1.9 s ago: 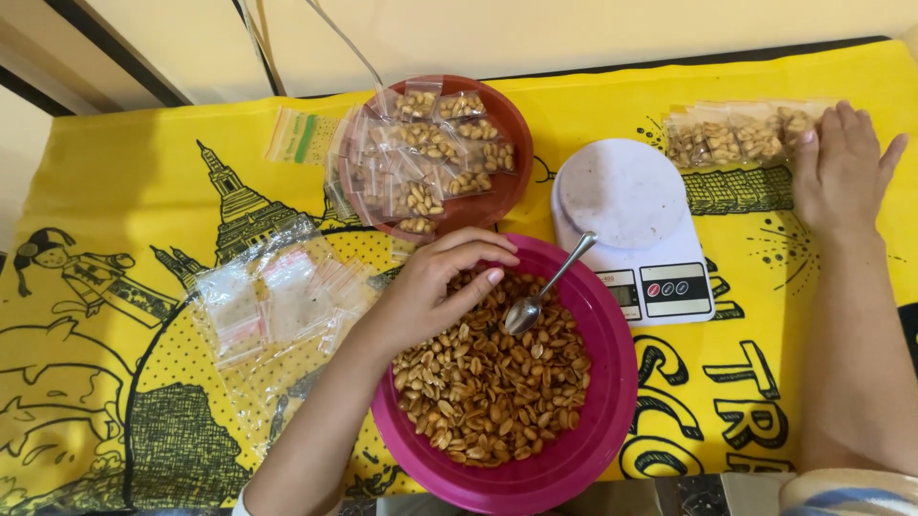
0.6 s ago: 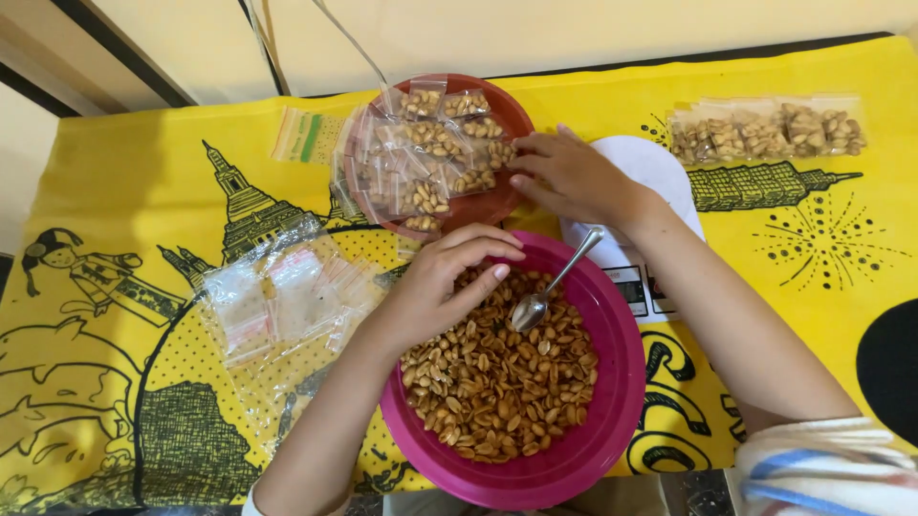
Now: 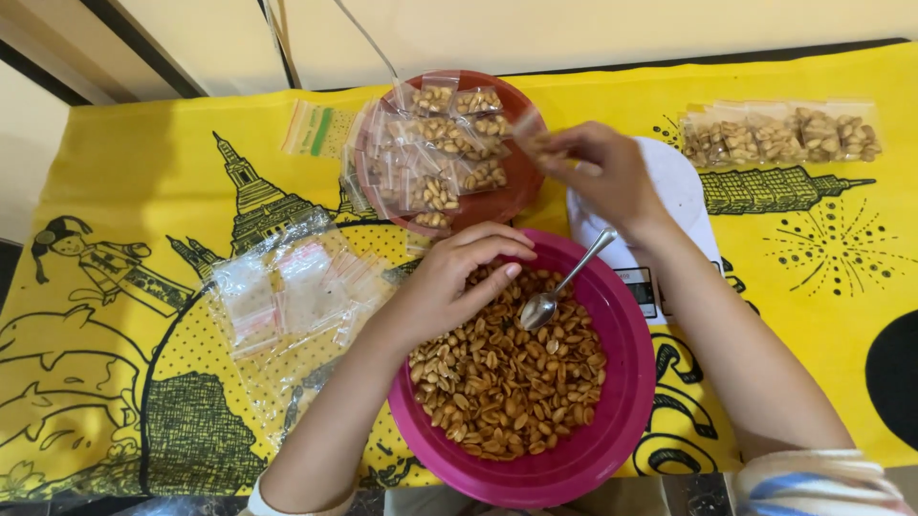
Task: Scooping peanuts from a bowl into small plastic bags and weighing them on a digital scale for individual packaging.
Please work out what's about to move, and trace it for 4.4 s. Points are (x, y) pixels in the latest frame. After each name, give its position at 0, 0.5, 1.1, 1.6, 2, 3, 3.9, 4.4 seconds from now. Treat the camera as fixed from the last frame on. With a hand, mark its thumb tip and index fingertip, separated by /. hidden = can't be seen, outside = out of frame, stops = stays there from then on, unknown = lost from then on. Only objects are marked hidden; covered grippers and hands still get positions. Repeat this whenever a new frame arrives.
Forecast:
small clear zip bag of peanuts: (531, 136) (663, 204) (660, 206) (660, 206) (660, 206) (660, 206) (672, 197) (512, 265)
left hand: (516, 263)/(533, 259) (520, 269)/(538, 256) (520, 269)/(538, 256) (520, 269)/(538, 257) (521, 269)/(540, 258) (520, 268)/(539, 257) (529, 282)/(540, 248) (522, 269)/(534, 251)
right hand: (538, 176)/(542, 149) (691, 202)/(687, 197) (699, 208)/(688, 200) (700, 205)/(695, 195) (706, 208)/(701, 193) (693, 211)/(694, 204) (691, 212)/(702, 192) (543, 266)/(539, 254)

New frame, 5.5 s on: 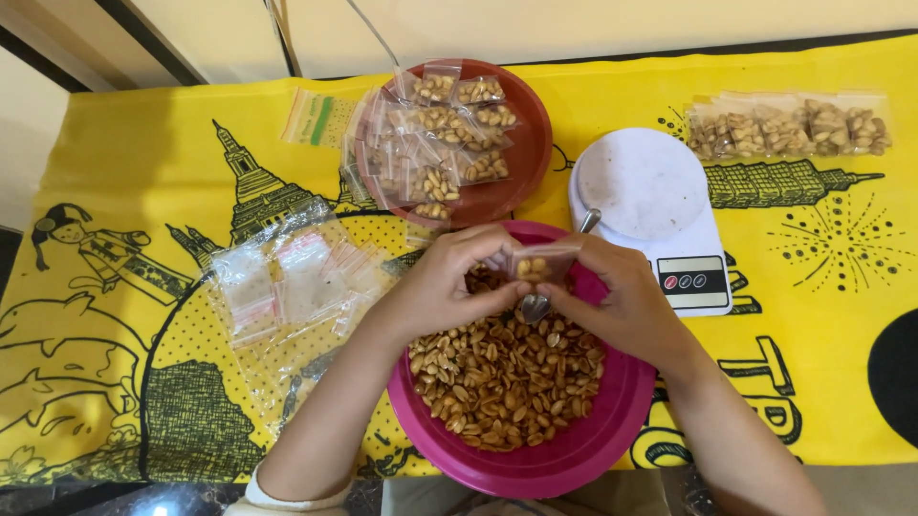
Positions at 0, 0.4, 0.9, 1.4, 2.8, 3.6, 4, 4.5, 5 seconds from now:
small clear zip bag of peanuts: (538, 265) (543, 263) (537, 265) (532, 271) (522, 278) (521, 277) (512, 286) (513, 293) (511, 266)
left hand: (528, 289)/(524, 273) (527, 270)/(533, 257) (520, 274)/(539, 251) (534, 291)/(531, 292) (543, 320)/(543, 249) (526, 290)/(551, 249) (541, 329)/(548, 263) (544, 331)/(555, 277) (529, 283)/(544, 244)
right hand: (544, 286)/(532, 255) (551, 269)/(543, 254) (567, 257)/(557, 248) (553, 274)/(550, 270) (549, 286)/(547, 277) (551, 301)/(528, 279) (544, 301)/(536, 289) (551, 308)/(543, 309) (604, 230)/(610, 204)

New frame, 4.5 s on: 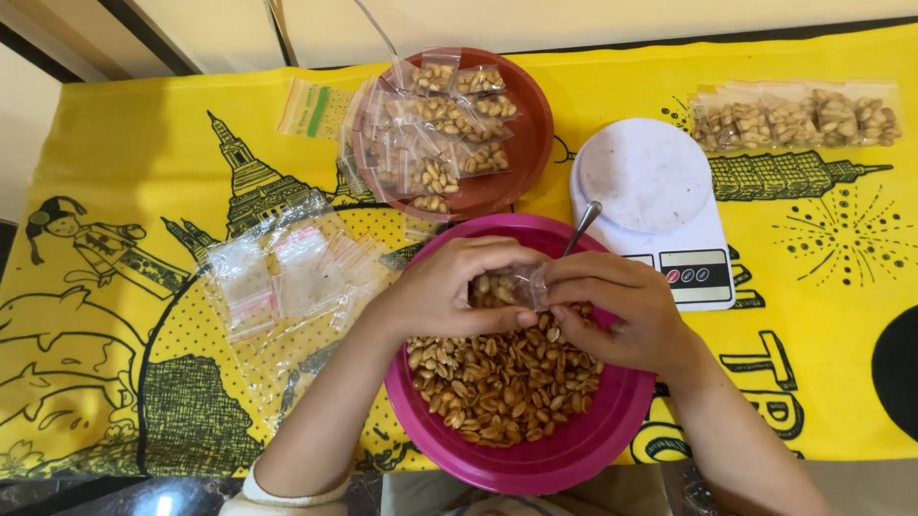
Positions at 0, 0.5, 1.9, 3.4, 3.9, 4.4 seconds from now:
small clear zip bag of peanuts: (511, 287) (509, 259) (509, 258) (511, 257) (509, 266) (508, 268)
metal spoon: (567, 249) (567, 249) (558, 263) (555, 289) (618, 250) (619, 263)
left hand: (543, 325)/(554, 271) (527, 277)/(542, 237) (525, 270)/(540, 231) (528, 271)/(543, 237) (532, 286)/(539, 248) (531, 291)/(541, 255)
right hand: (550, 303)/(542, 303) (604, 222)/(610, 196) (588, 235)/(566, 244) (574, 242)/(556, 244) (687, 201)/(656, 213) (686, 260)/(673, 260)

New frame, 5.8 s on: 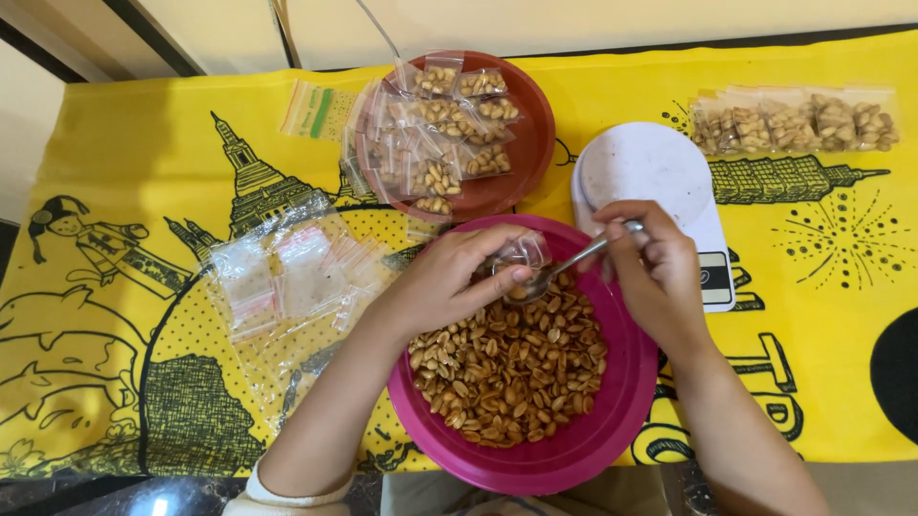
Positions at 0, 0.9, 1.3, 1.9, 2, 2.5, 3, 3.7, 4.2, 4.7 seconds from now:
small clear zip bag of peanuts: (515, 258) (511, 265) (511, 262) (512, 252) (516, 253) (532, 268) (535, 266) (541, 282) stops
metal spoon: (572, 261) (622, 256) (652, 241) (568, 258) (569, 259) hidden hidden hidden hidden hidden
left hand: (532, 272)/(541, 244) (534, 284)/(536, 253) (531, 288)/(535, 242) (526, 284)/(538, 235) (518, 281)/(535, 237) (524, 289)/(543, 239) (536, 290)/(543, 243) (532, 286)/(539, 278) (535, 286)/(544, 269) (531, 280)/(540, 275)
right hand: (611, 224)/(590, 215) (690, 263)/(687, 257) (725, 240)/(719, 234) (601, 231)/(588, 222) (604, 229)/(591, 220) (561, 291)/(576, 255) (567, 265)/(570, 267) (559, 273)/(564, 278) (559, 274)/(565, 275) (555, 282)/(560, 281)

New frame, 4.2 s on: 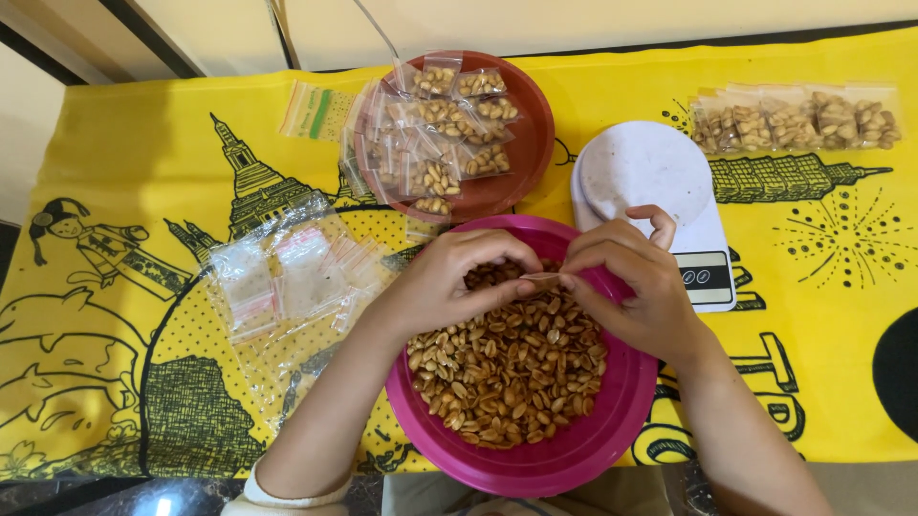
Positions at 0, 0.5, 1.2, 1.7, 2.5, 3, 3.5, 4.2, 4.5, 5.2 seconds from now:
small clear zip bag of peanuts: (539, 287) (537, 286) (539, 297) (542, 301) (539, 306) (537, 310) (537, 313) stops
left hand: (535, 287)/(543, 270) (530, 281)/(540, 276) (532, 292)/(542, 286) (538, 307)/(549, 297) (531, 302)/(543, 302) (533, 309)/(541, 303) (533, 314)/(541, 308) stops
right hand: (558, 275)/(564, 276) (555, 283)/(560, 282) (556, 286)/(555, 287) (544, 292)/(552, 294) (547, 293)/(545, 285) (549, 292)/(545, 292) (545, 296)/(541, 293) stops

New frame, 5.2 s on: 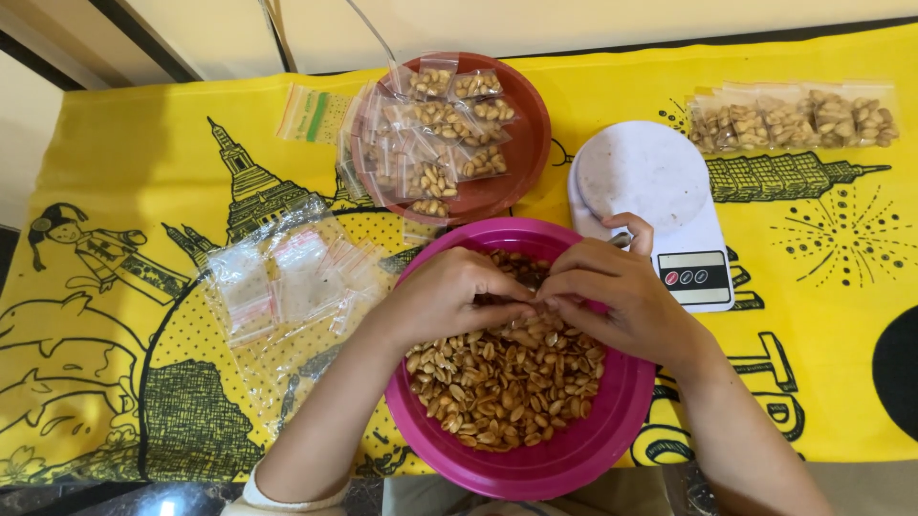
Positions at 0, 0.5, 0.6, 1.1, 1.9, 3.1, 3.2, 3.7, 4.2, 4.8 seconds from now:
small clear zip bag of peanuts: (535, 318) (540, 275) (554, 264) (710, 160) (660, 184) stops
left hand: (534, 319)/(541, 310) (527, 280)/(539, 252) (523, 276)/(534, 236) (516, 258)/(529, 236) (517, 258)/(532, 243) stops
right hand: (542, 297)/(536, 297) (553, 282)/(554, 267) (561, 274)/(561, 256) (721, 176)/(721, 158) (727, 173)/(740, 144) (720, 180)/(727, 148) (719, 180)/(726, 148) (718, 181)/(721, 150) stops

